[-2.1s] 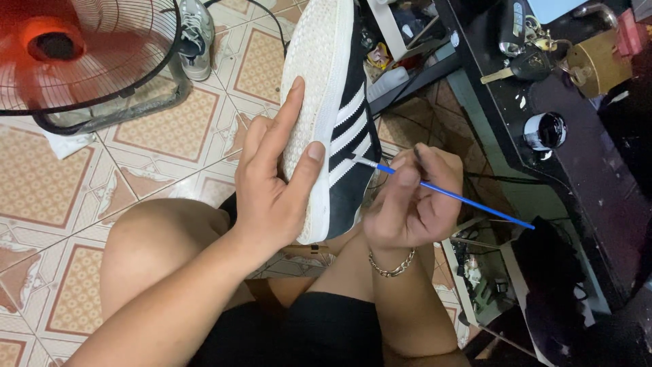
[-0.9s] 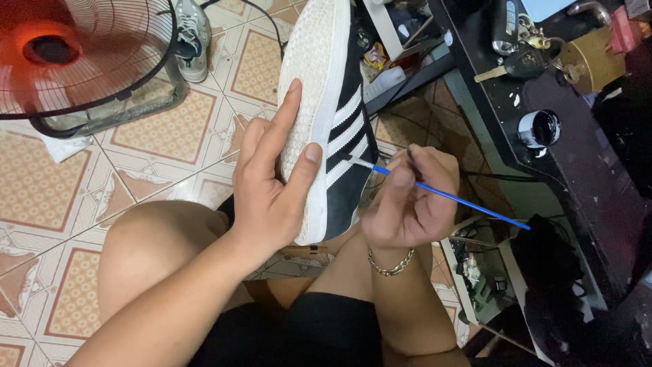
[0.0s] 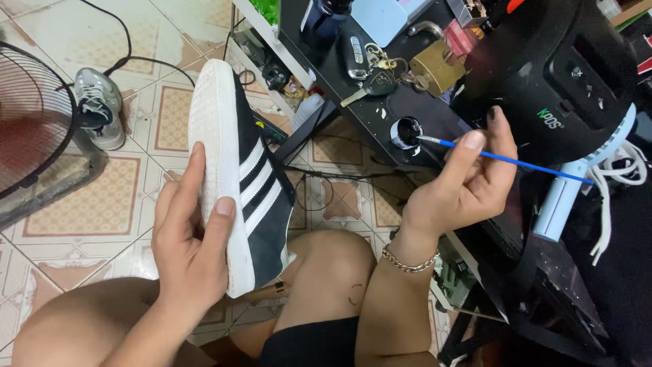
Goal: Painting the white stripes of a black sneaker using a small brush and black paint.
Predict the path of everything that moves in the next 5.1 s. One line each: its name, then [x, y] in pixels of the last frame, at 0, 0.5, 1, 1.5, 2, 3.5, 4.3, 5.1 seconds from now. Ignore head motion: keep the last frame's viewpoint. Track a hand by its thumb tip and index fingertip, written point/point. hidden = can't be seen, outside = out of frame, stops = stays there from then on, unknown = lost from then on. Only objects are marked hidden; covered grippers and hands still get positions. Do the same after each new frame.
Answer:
black sneaker with white stripes: [238, 180] [242, 173] [240, 165] [239, 164] [240, 164] [249, 181] [246, 181] [233, 167]
small blue paintbrush: [503, 159] [508, 176] [364, 180] [360, 179] [364, 181] [523, 191] [514, 175] [347, 198]
left hand: [227, 203]/[196, 150] [233, 197]/[202, 144] [232, 196]/[195, 141] [231, 196]/[194, 140] [232, 197]/[196, 142] [237, 202]/[210, 148] [235, 202]/[208, 150] [232, 195]/[194, 140]
right hand: [479, 134]/[500, 114] [500, 155]/[519, 134] [336, 170]/[341, 146] [331, 169]/[334, 147] [330, 171]/[334, 149] [510, 164]/[533, 149] [500, 150]/[521, 136] [314, 186]/[318, 165]

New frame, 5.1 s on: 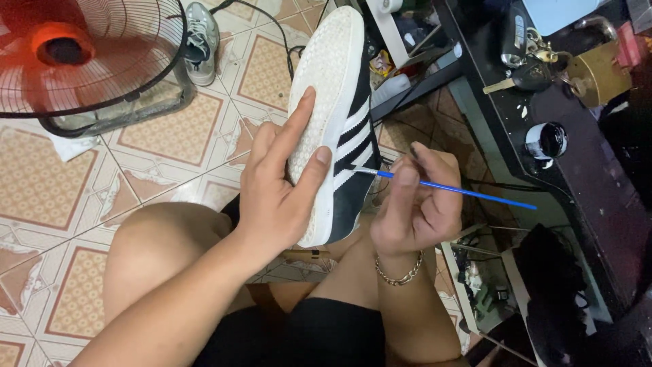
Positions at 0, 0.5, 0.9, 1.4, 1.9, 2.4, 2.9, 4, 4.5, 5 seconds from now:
black sneaker with white stripes: [335, 128] [334, 127] [334, 127] [335, 135] [330, 151] [339, 144] [335, 129] stops
small blue paintbrush: [441, 188] [438, 186] [437, 186] [547, 220] [623, 182] [638, 211] [450, 171] [438, 172] stops
left hand: [325, 156]/[308, 93] [324, 157]/[308, 93] [325, 157]/[309, 93] [324, 161]/[311, 99] [317, 166]/[307, 108] [323, 160]/[312, 103] [325, 155]/[310, 94] stops
right hand: [408, 167]/[419, 146] [404, 165]/[415, 144] [404, 166]/[416, 145] [536, 197]/[566, 173] [601, 151]/[634, 133] [634, 182]/outside [421, 157]/[431, 133] [400, 158]/[407, 134] [402, 161]/[411, 133] [405, 157]/[415, 133]

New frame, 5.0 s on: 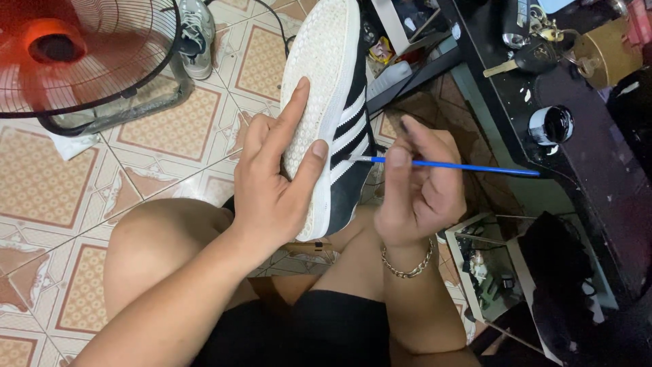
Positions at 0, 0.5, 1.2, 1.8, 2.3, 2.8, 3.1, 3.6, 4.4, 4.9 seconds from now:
black sneaker with white stripes: [328, 118] [329, 119] [333, 118] [326, 143] [325, 144] [331, 125] [334, 119] [333, 117] [336, 114] [337, 111]
small blue paintbrush: [439, 165] [434, 169] [443, 170] [649, 194] [629, 172] [534, 227] [472, 213] [461, 200] stops
left hand: [321, 148]/[303, 84] [324, 149]/[306, 86] [324, 150]/[308, 84] [303, 141]/[299, 96] [301, 144]/[295, 97] [301, 142]/[289, 84] [301, 142]/[285, 80] [302, 142]/[285, 79] stops
right hand: [401, 148]/[412, 122] [391, 154]/[399, 129] [403, 152]/[413, 126] [636, 163]/outside [604, 139]/[641, 121] [522, 199]/[524, 182] [448, 188]/[459, 174] [436, 175]/[452, 162] [440, 173]/[456, 160] [442, 173]/[457, 159]

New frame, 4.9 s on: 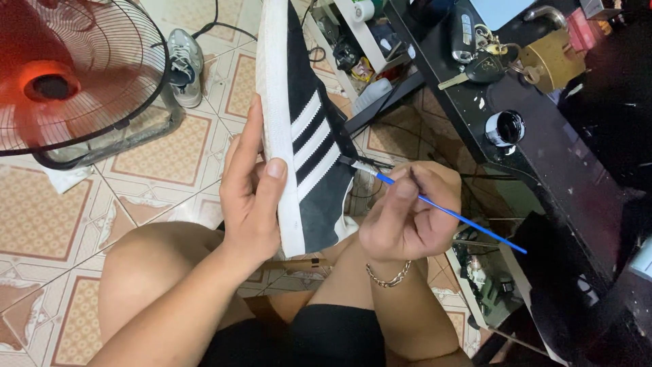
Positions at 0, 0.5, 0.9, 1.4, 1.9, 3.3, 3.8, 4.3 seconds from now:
black sneaker with white stripes: [306, 131] [303, 130] [278, 134] [258, 166] [291, 179] [292, 184] [296, 188] [298, 187]
small blue paintbrush: [432, 205] [435, 209] [608, 216] [588, 167] [610, 190] [462, 242] [444, 237] [453, 243]
left hand: [278, 161]/[257, 104] [274, 161]/[252, 105] [275, 169]/[246, 118] [298, 209]/[291, 202] [325, 212]/[307, 177] [338, 220]/[270, 142] [340, 219]/[300, 161] [339, 220]/[329, 182]
right hand: [410, 182]/[422, 167] [409, 188]/[424, 172] [602, 186]/[623, 172] [559, 138]/[583, 122] [595, 157]/[616, 144] [429, 212]/[452, 199] [409, 215]/[428, 200] [416, 214]/[438, 199]

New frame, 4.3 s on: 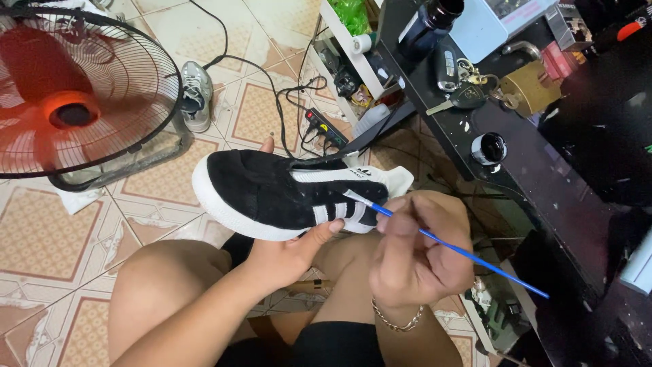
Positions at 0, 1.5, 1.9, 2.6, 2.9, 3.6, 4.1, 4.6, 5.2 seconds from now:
black sneaker with white stripes: [300, 195] [308, 204] [308, 203] [307, 205] [307, 204] [283, 208] [281, 196] [296, 189] [277, 176]
small blue paintbrush: [441, 242] [482, 277] [441, 274] [435, 275] [444, 277] [569, 239] [562, 178] [589, 221] [407, 234]
left hand: [337, 226]/[328, 190] [338, 204]/[338, 175] [275, 150]/[333, 154] [274, 151]/[330, 150] [336, 201]/[334, 164] [328, 217]/[302, 160] [327, 228]/[319, 194] [330, 220]/[324, 203] [315, 204]/[306, 181]
right hand: [407, 215]/[427, 201] [461, 257]/[489, 231] [415, 260]/[431, 239] [407, 259]/[430, 239] [412, 256]/[432, 238] [565, 222]/[604, 204] [532, 152]/[557, 139] [571, 184]/[600, 168] [388, 208]/[400, 205]

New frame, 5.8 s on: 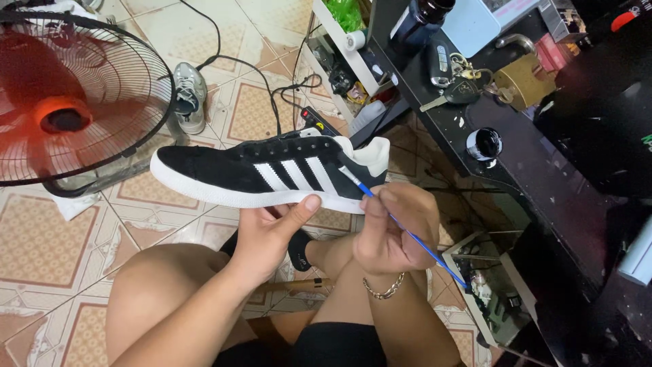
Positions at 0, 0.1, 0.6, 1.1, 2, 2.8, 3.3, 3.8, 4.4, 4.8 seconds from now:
black sneaker with white stripes: [275, 173] [275, 174] [273, 174] [271, 174] [300, 171] [288, 148] stops
small blue paintbrush: [402, 225] [400, 222] [406, 227] [437, 230] [574, 188] [409, 206] [408, 199] [401, 206] stops
left hand: [314, 201]/[305, 180] [315, 201]/[305, 180] [315, 202]/[305, 183] [312, 201]/[305, 185] [277, 182]/[262, 128] [262, 167]/[244, 106] stops
right hand: [379, 194]/[388, 191] [378, 193]/[386, 191] [382, 193]/[390, 190] [420, 201]/[431, 190] [547, 156]/[582, 142] [384, 196]/[404, 166] [379, 187]/[395, 162] [374, 193]/[389, 169] stops

